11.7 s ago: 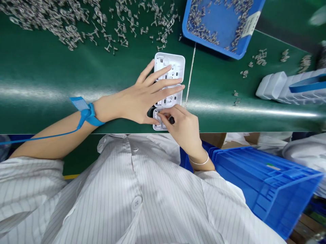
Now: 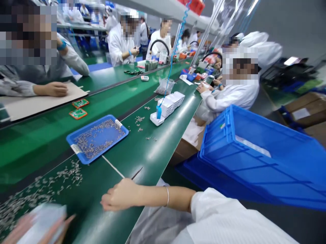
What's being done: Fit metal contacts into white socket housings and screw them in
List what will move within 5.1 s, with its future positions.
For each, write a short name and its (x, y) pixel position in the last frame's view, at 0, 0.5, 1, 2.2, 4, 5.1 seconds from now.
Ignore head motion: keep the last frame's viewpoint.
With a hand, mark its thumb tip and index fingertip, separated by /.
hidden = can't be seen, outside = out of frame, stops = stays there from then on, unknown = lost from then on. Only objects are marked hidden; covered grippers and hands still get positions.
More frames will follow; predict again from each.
right hand: (101, 206)/(111, 200) (105, 202)/(115, 198) (106, 199)/(117, 198) (157, 124)/(160, 120) unknown

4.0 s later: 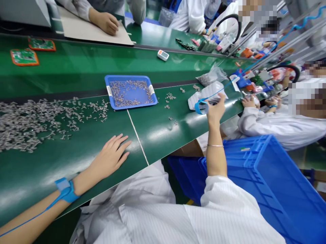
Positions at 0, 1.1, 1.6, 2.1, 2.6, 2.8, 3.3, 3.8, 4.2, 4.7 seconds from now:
black-handled screwdriver: hidden hidden (160, 126) (163, 145) (154, 131) (162, 116) (154, 101) (156, 99) (142, 114) (129, 121)
white socket housing: hidden (122, 116) (148, 117) (149, 138) (145, 137) stops
white socket housing: hidden (125, 117) (150, 120) (143, 121) stops
white socket housing: hidden (126, 120) (127, 134) (125, 136) (127, 145) stops
white socket housing: hidden (127, 122) (126, 119) (125, 120) (125, 127) stops
left hand: (128, 153)/(130, 142) (131, 130)/(113, 99) (128, 142)/(126, 129) (127, 146)/(124, 139) (129, 154)/(129, 135) (129, 159)/(128, 137) (130, 159)/(127, 135) (130, 158)/(127, 134) (121, 145)/(123, 136) (123, 146)/(125, 136)

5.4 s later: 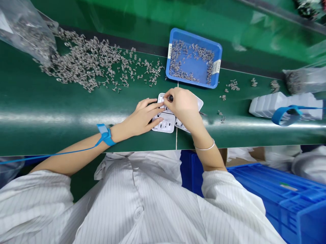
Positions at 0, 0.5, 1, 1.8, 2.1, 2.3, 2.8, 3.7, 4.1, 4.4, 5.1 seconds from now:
black-handled screwdriver: (171, 98) (170, 111) (171, 108) (212, 77) (209, 76) (220, 77) (170, 117) (212, 79) (207, 77) (217, 86) (184, 131)
left hand: (162, 120)/(166, 110) (162, 119)/(167, 110) (160, 115)/(165, 111) (159, 115)/(164, 111) (160, 117)/(164, 111) (160, 116)/(163, 109) (160, 123)/(166, 111) (161, 124)/(166, 108) (160, 124)/(165, 108) (164, 124)/(167, 106) (165, 124)/(166, 125)
right hand: (166, 97)/(165, 100) (170, 106)/(164, 100) (167, 103)/(160, 97) (200, 80)/(201, 80) (201, 80)/(199, 79) (205, 80)/(202, 79) (163, 116)/(162, 115) (203, 80)/(200, 77) (200, 77)/(196, 77) (210, 77)/(202, 75) (168, 125)/(166, 123)

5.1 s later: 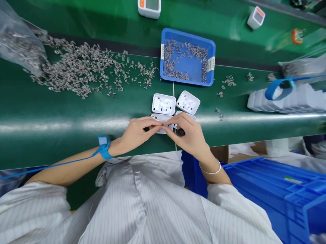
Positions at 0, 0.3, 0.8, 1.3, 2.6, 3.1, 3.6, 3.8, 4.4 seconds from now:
black-handled screwdriver: (181, 132) (182, 132) (192, 118) (198, 95) (184, 110) (194, 103) (210, 74) (208, 72) (212, 72)
left hand: (162, 126)/(163, 127) (156, 132)/(166, 127) (156, 131)/(166, 126) stops
right hand: (164, 128)/(163, 126) (164, 129)/(165, 128) (174, 119)/(175, 119) (189, 96)/(188, 96) (185, 108)/(180, 99) (189, 99)/(182, 96) (197, 81)/(199, 81) (197, 81)/(199, 83) (200, 77)/(203, 81)

